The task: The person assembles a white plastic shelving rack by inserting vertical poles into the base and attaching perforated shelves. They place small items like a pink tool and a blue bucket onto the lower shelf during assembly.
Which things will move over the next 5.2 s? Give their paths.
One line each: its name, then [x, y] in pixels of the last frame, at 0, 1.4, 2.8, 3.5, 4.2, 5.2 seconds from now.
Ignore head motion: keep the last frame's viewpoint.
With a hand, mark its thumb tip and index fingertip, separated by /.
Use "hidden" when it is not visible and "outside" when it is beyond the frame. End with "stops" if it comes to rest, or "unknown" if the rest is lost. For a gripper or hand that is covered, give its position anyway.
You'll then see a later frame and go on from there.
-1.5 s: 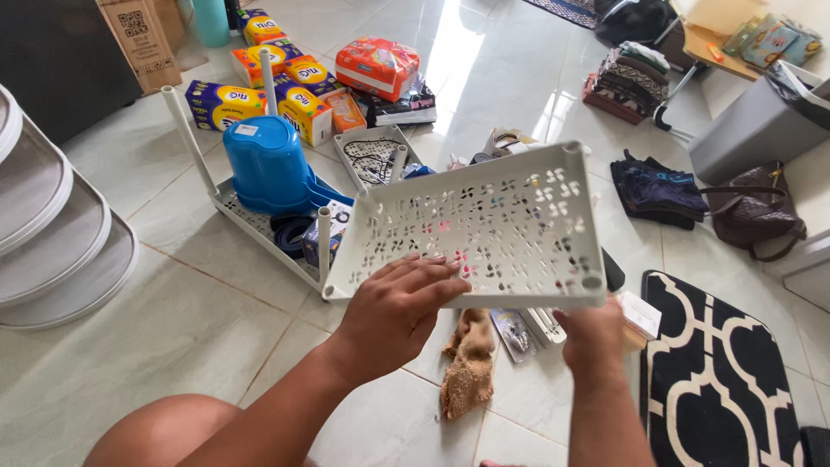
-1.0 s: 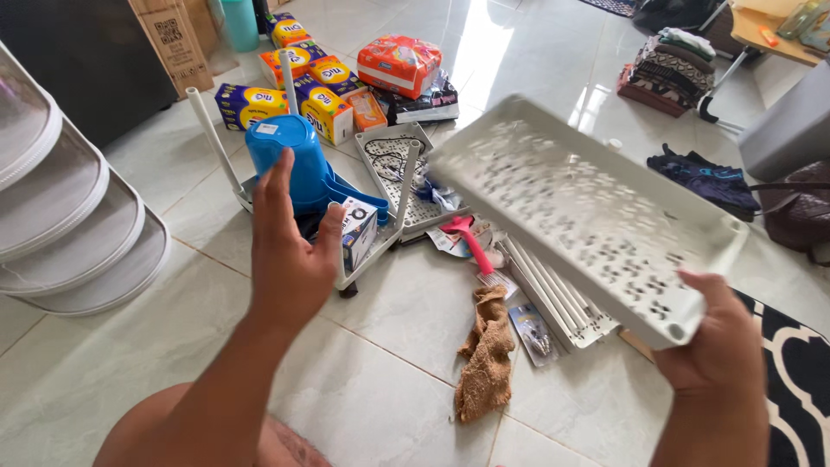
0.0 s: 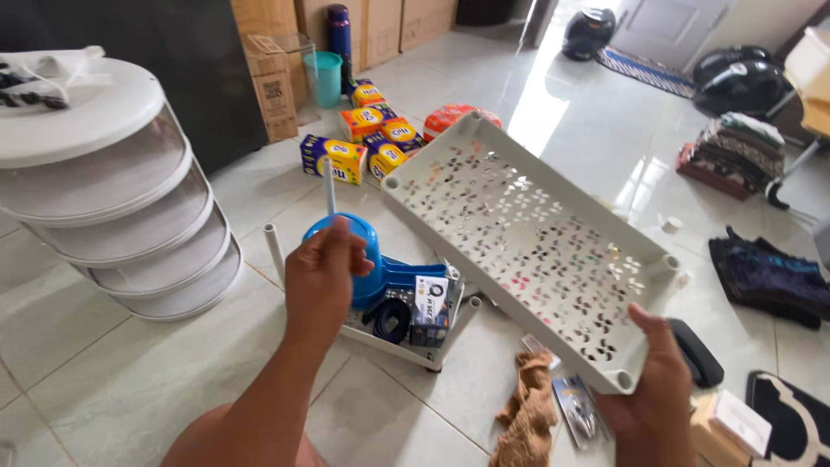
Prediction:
white perforated shelf tray: [532, 246] [372, 204] [372, 208] [368, 218] [398, 250] [391, 249]
white wheeled rack base with poles: [383, 327] [348, 317] stops
left hand: [346, 223]/[360, 234] [262, 199]/[273, 195] [268, 204]/[277, 188] [262, 215]/[274, 202] [310, 153]/[317, 161] [346, 173]/[332, 149]
right hand: [636, 314]/[609, 295] [501, 229]/[495, 235] [503, 240]/[487, 246] [484, 289]/[468, 289] [527, 228]/[505, 240] [526, 233]/[516, 238]

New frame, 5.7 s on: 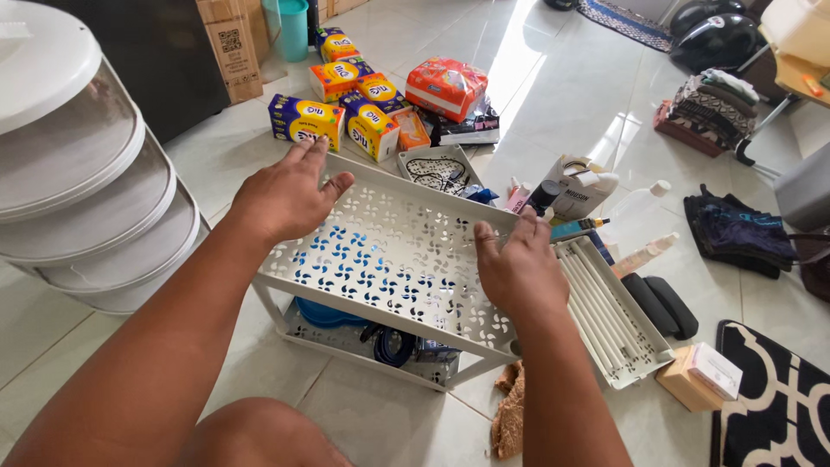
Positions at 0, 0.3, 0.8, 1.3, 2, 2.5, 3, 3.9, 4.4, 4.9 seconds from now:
white perforated shelf tray: [396, 253] [392, 250] [381, 245] [388, 234] [388, 209] [417, 224] stops
white wheeled rack base with poles: [363, 350] [363, 350] [369, 352] [388, 344] [378, 321] stops
brown cloth: [510, 409] [510, 409] [510, 409] [510, 409] [518, 429] [536, 418] [541, 423] [535, 427] stops
pink squeegee with card packaging: [531, 281] [531, 281] [531, 281] [531, 281] [531, 281] [531, 281] [531, 281] [531, 281] [523, 273] [614, 306]
left hand: [351, 177]/[318, 137] [336, 164]/[316, 138] [308, 174]/[319, 154] [309, 175]/[320, 158] [309, 133]/[305, 122] [468, 231]/[451, 176] [551, 377]/[543, 371] [506, 279]/[500, 290] [498, 281]/[499, 277] [564, 315]/[565, 315]
right hand: [485, 225]/[536, 211] [494, 221]/[531, 202] [573, 295]/[562, 297] [542, 360]/[549, 375] [515, 390]/[519, 377] [536, 355]/[540, 353] [554, 361]/[557, 359] [555, 333]/[557, 343] [557, 315]/[559, 324] [614, 324]/[586, 316]

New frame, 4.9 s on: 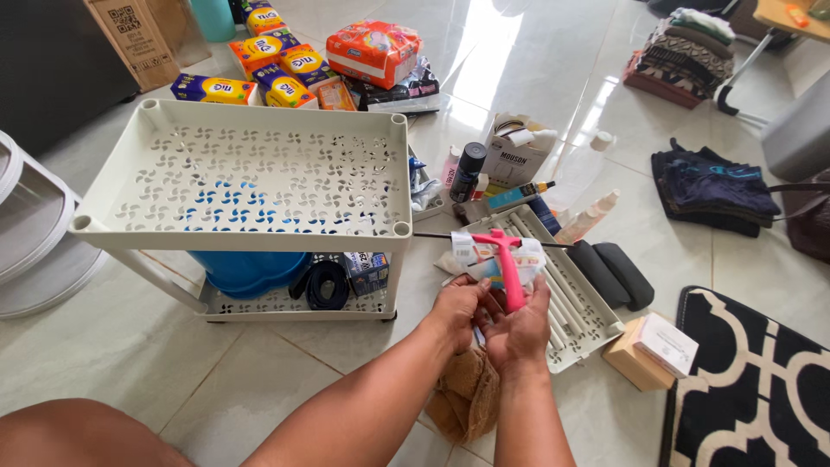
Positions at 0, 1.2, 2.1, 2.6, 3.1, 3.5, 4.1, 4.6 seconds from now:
pink squeegee with card packaging: [502, 259] [534, 304] [289, 360] [298, 322] [253, 306] [260, 305] [257, 286] [311, 360]
rolled dark blue belt: [327, 284] [327, 284] hidden hidden hidden hidden hidden [294, 290]
left hand: [488, 279]/[489, 278] [412, 328]/[398, 345] [257, 319]/[291, 320] [271, 315]/[285, 323] [153, 289]/[137, 275] [163, 296]/[182, 275] [184, 297]/[170, 295] [275, 302]/[264, 294]
right hand: [531, 282]/[506, 277] [600, 335]/[584, 315] [353, 368]/[373, 314] [380, 341]/[386, 332] [341, 314]/[343, 304] [367, 309]/[364, 313] [361, 296]/[357, 292] [402, 386]/[388, 385]

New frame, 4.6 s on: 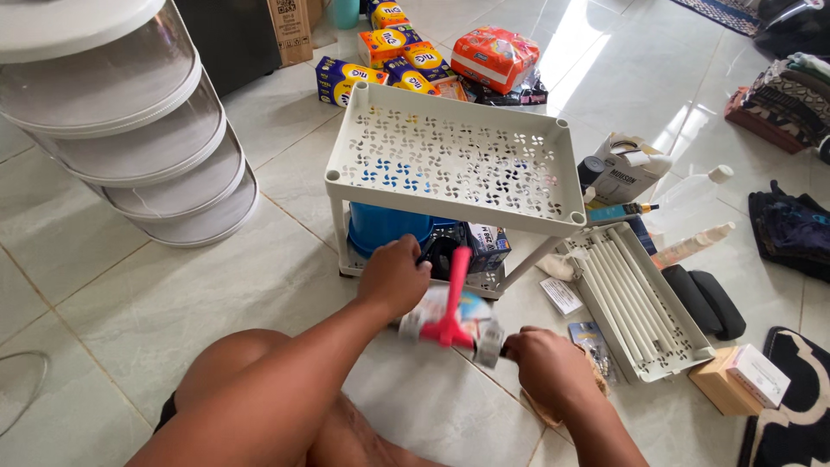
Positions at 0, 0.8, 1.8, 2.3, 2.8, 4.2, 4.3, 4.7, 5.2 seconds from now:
pink squeegee with card packaging: [451, 317] [449, 335] [429, 274] [415, 247] [425, 215] stops
rolled dark blue belt: [441, 253] [456, 239] [409, 247] [381, 227] [362, 230] [591, 274] [583, 269] [524, 248] [500, 242]
small blue and white box: [488, 244] [488, 244] [488, 244] [488, 244] [453, 230] [488, 239] [490, 237] [476, 250] [468, 244]
left hand: [426, 260]/[414, 252] [462, 259]/[434, 240] [414, 239]/[406, 248] [381, 230]/[366, 225] [359, 228]/[354, 233] [480, 259]/[490, 213] [483, 262]/[491, 213] [458, 242]/[499, 225] [486, 215]/[488, 208]
right hand: [526, 356]/[508, 354] [500, 370]/[493, 368] [489, 310]/[482, 303] [471, 283]/[472, 286] [449, 235]/[465, 226] [603, 274]/[606, 287] [594, 270]/[598, 287] [532, 234]/[531, 244] [502, 223]/[504, 241]

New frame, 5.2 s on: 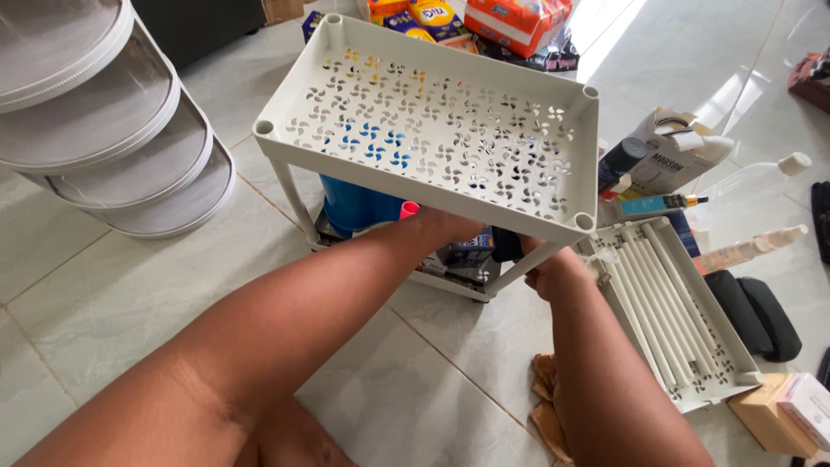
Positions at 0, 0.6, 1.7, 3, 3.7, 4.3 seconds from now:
rolled dark blue belt: [507, 244] [496, 244] [493, 252] [505, 258] [492, 258] [481, 266]
small blue and white box: [469, 246] [463, 252] [470, 256] [476, 248] [473, 252] [443, 269]
left hand: [491, 213]/[494, 204] [448, 260]/[463, 237] [470, 270]/[463, 221] [464, 267]/[456, 217] [440, 278]/[436, 240] [444, 256]/[450, 230]
right hand: [510, 222]/[512, 242] [510, 234]/[505, 237] [513, 228]/[500, 253] [509, 233]/[495, 252] [484, 241]/[486, 252] [462, 239]/[484, 250]

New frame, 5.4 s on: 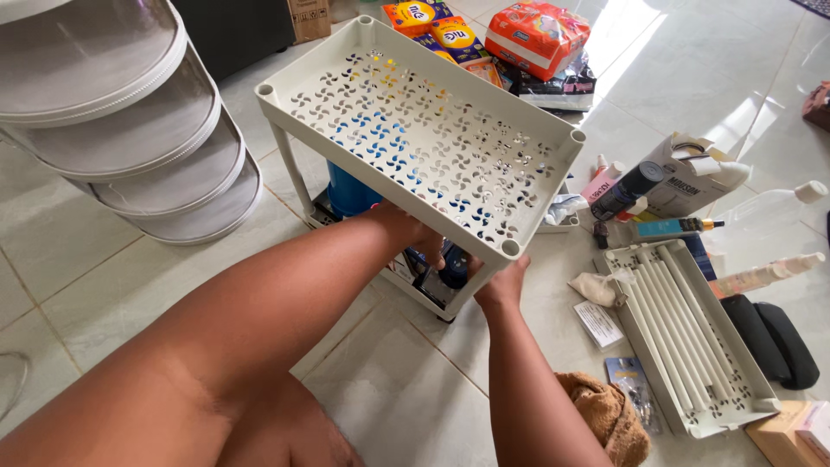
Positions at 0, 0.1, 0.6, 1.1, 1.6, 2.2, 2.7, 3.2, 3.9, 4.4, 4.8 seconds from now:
white perforated shelf tray: [421, 136] [421, 136] [421, 136] [421, 136] [421, 136] [422, 125] [471, 153] [471, 145] [455, 129] stops
white wheeled rack base with poles: [402, 272] [402, 272] [402, 272] [402, 272] [402, 272] [392, 256] [423, 275] [438, 276] [423, 262] stops
rolled dark blue belt: [455, 269] [455, 268] [470, 260] [470, 257] [465, 252] [498, 251] stops
small blue and white box: [421, 258] [417, 257] [435, 245] [434, 241] [424, 236] [464, 242] stops
blue blister pack with metal parts: [632, 390] [632, 390] [632, 390] [632, 390] [632, 390] [632, 390] [632, 390] [632, 390] [616, 383] [635, 355] [529, 326]
left hand: [439, 257]/[444, 231] [442, 248]/[449, 221] [426, 244]/[435, 221] [412, 240]/[422, 215] [414, 238]/[419, 210] [295, 154]/[272, 132] [346, 223]/[329, 235] [408, 255]/[399, 186] [489, 325]/[480, 314] [498, 351]/[492, 333] [512, 307]/[509, 307]
right hand: [469, 248]/[486, 233] [482, 253]/[511, 252] [487, 249]/[490, 262] [455, 279]/[488, 235] [462, 282]/[478, 227] [481, 269]/[485, 268] [555, 264]/[550, 268] [550, 262]/[546, 266] [633, 404]/[653, 414] [603, 375]/[634, 376] [559, 338]/[552, 334]

